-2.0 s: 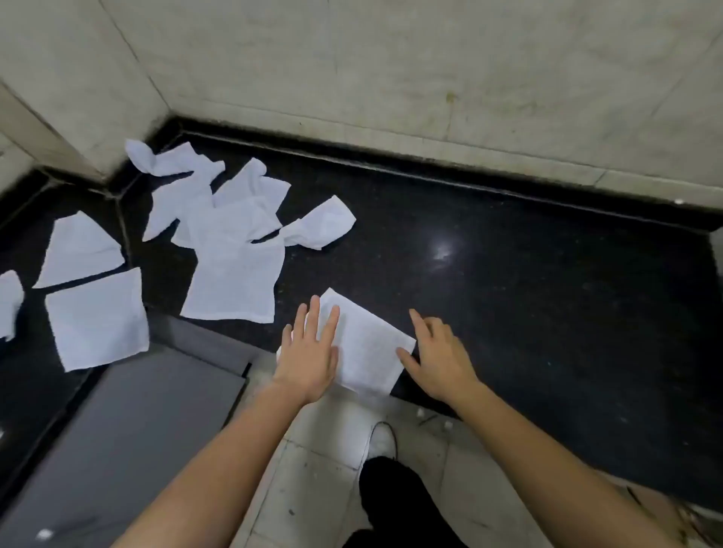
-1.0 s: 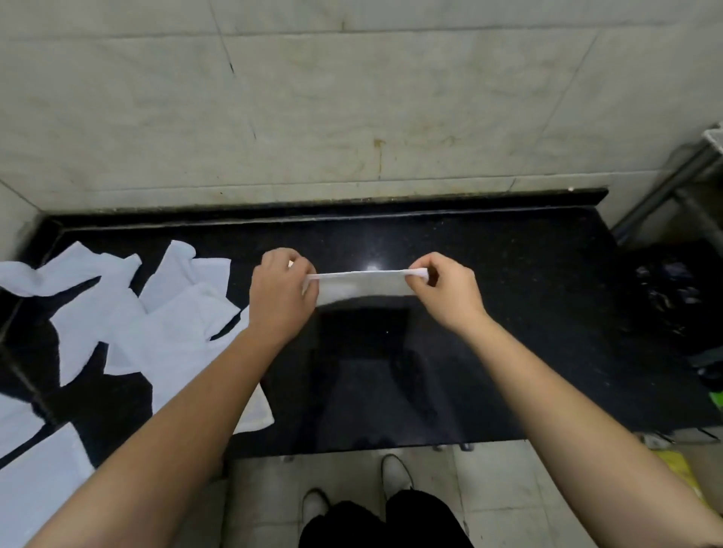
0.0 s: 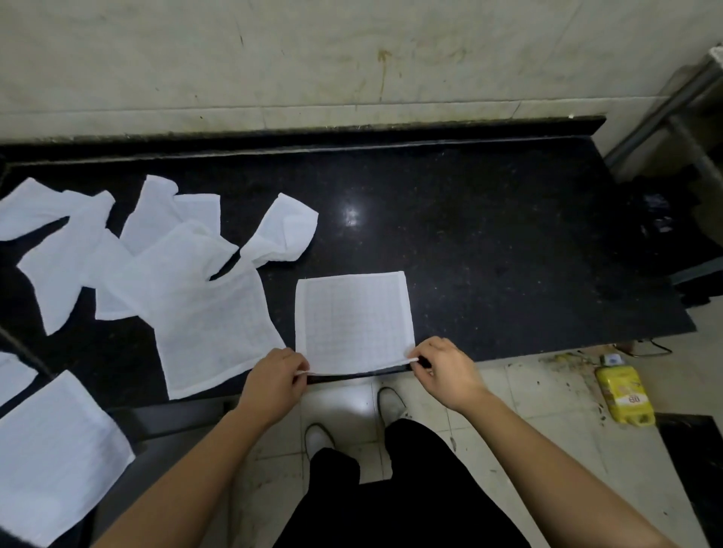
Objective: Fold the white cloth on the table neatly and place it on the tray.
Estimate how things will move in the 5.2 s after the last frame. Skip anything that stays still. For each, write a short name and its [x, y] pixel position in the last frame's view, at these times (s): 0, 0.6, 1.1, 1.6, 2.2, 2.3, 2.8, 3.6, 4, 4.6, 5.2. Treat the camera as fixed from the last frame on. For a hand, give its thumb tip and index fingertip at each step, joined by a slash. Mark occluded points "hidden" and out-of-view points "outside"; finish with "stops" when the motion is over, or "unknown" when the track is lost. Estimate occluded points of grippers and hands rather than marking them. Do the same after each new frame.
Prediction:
white cloth: [355, 323] [356, 297] [352, 296] [337, 301] [350, 298] [351, 299] [350, 303] [374, 293] [370, 282] [365, 294] [368, 298]
left hand: [302, 377]/[305, 374] [304, 278]/[299, 275] [299, 282]/[290, 270] [315, 304]/[304, 278] [316, 304]/[305, 277] [317, 304]/[306, 277] [320, 312]/[300, 307] [387, 261]/[385, 226] [354, 254]/[357, 249] [320, 309]/[338, 293] [357, 286]/[359, 260]
right hand: [414, 361]/[409, 355] [407, 279]/[405, 276] [401, 274]/[404, 261] [337, 301]/[343, 273] [398, 297]/[420, 285] [400, 303]/[418, 295] [398, 296]/[402, 291] [414, 265]/[405, 258] [392, 259]/[386, 250] [370, 329]/[363, 320] [369, 308]/[395, 274]

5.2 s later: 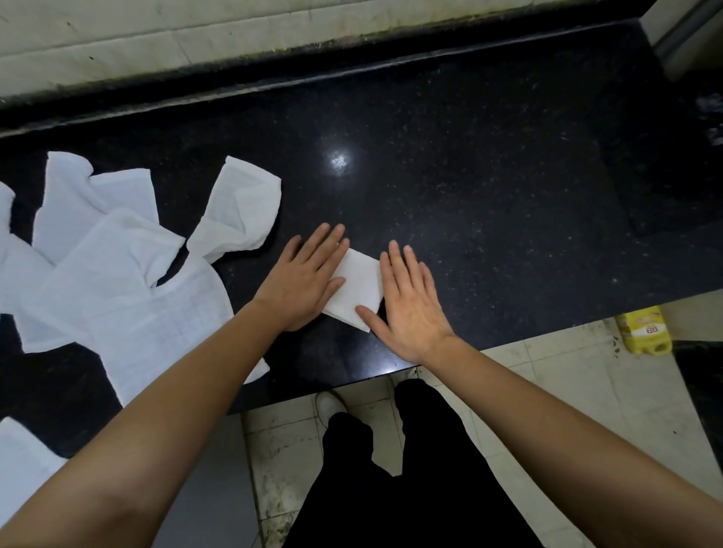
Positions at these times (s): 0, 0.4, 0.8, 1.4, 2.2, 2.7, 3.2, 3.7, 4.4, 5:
white cloth: [356, 289] [352, 287] [354, 293] [339, 315] [321, 290] [507, 290] outside outside outside outside
left hand: [340, 275]/[340, 238] [340, 285]/[343, 245] [343, 293]/[339, 251] [306, 299]/[308, 292] [263, 285]/[285, 294] [504, 264]/[509, 255] outside outside outside outside
right hand: [359, 304]/[388, 253] [349, 321]/[376, 268] [368, 284]/[378, 253] [363, 286]/[361, 266] [341, 258]/[348, 270] [574, 302]/[558, 290] outside outside outside outside

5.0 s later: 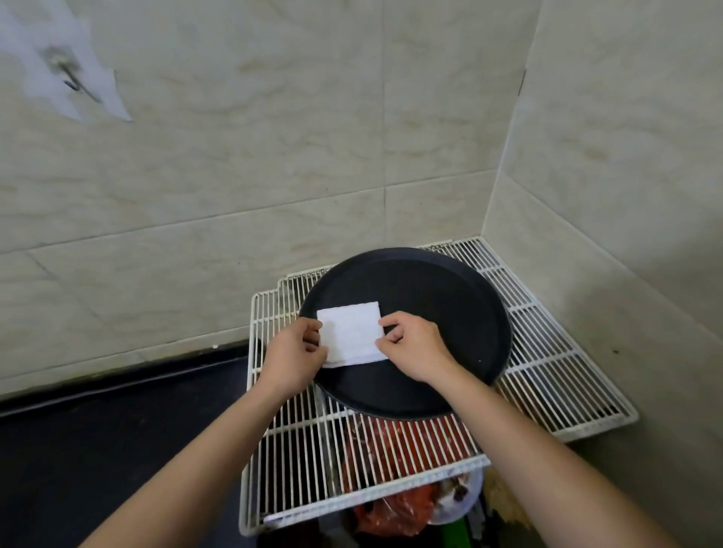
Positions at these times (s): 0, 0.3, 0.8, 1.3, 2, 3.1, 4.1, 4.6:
left hand: [322, 348]/[320, 328] [323, 359]/[333, 357] [245, 395]/[224, 352] outside outside outside outside outside
right hand: [379, 337]/[380, 318] [384, 351]/[378, 339] [332, 356]/[343, 308] outside outside outside outside outside

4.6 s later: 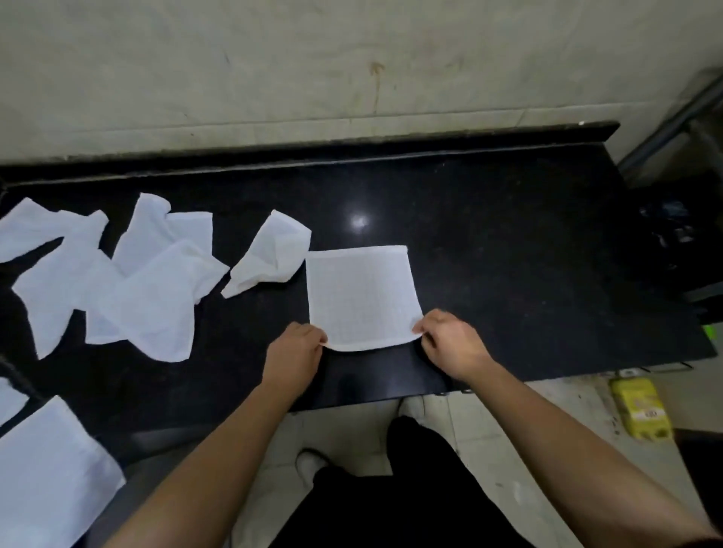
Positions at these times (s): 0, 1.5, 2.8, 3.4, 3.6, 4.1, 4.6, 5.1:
white cloth: [361, 297] [365, 311] [363, 327] [361, 337] [354, 340] [340, 354] [335, 360] [333, 364]
left hand: [313, 351]/[319, 346] [309, 287]/[301, 284] [345, 342]/[324, 311] [317, 367]/[312, 347] [311, 358]/[303, 341] [297, 368]/[293, 366] [286, 361]/[291, 359] [302, 357]/[299, 359]
right hand: [426, 337]/[417, 331] [421, 290]/[420, 278] [409, 316]/[425, 302] [403, 311]/[409, 304] [391, 306]/[391, 296] [343, 388]/[332, 379] [349, 415]/[328, 402] [359, 387]/[353, 366]

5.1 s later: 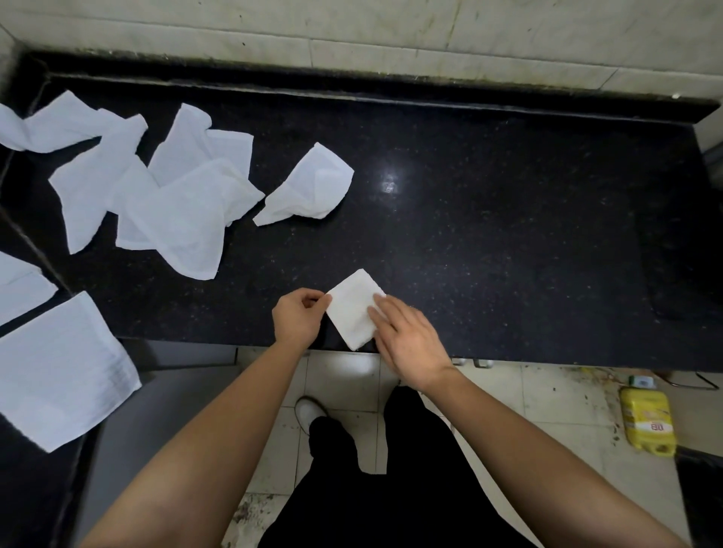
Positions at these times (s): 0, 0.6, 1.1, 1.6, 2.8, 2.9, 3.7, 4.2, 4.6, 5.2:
white cloth: [356, 308] [367, 309] [359, 291] [350, 294] [320, 285] [342, 287] outside outside outside outside
left hand: [327, 294]/[323, 296] [360, 311]/[373, 276] [344, 289]/[337, 262] [337, 301]/[331, 266] [300, 262]/[308, 269] [319, 261]/[326, 265] outside outside outside outside
right hand: [380, 334]/[378, 312] [401, 341]/[401, 307] [369, 311]/[388, 275] [357, 310]/[366, 270] [358, 263]/[351, 268] [379, 265]/[371, 267] outside outside outside outside

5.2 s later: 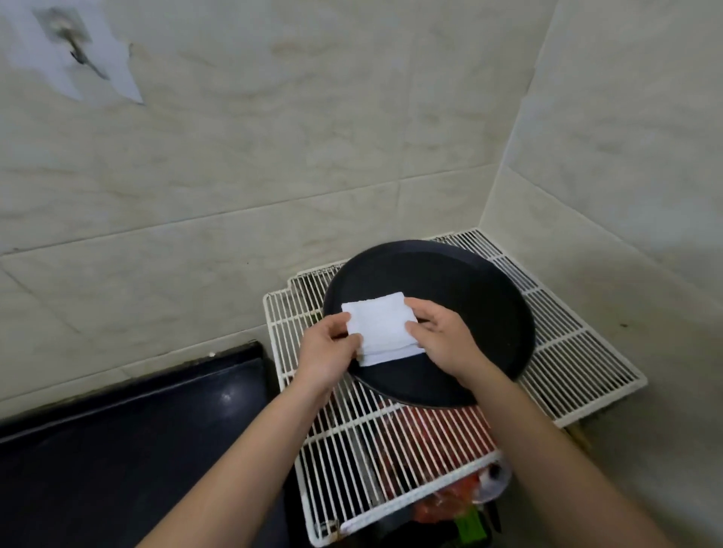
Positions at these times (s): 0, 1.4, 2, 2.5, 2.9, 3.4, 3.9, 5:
white cloth: [381, 323] [348, 364] hidden hidden hidden hidden hidden hidden
left hand: [358, 336]/[348, 314] outside unknown
right hand: [409, 326]/[405, 300] [79, 539]/[95, 437] outside outside outside outside outside outside

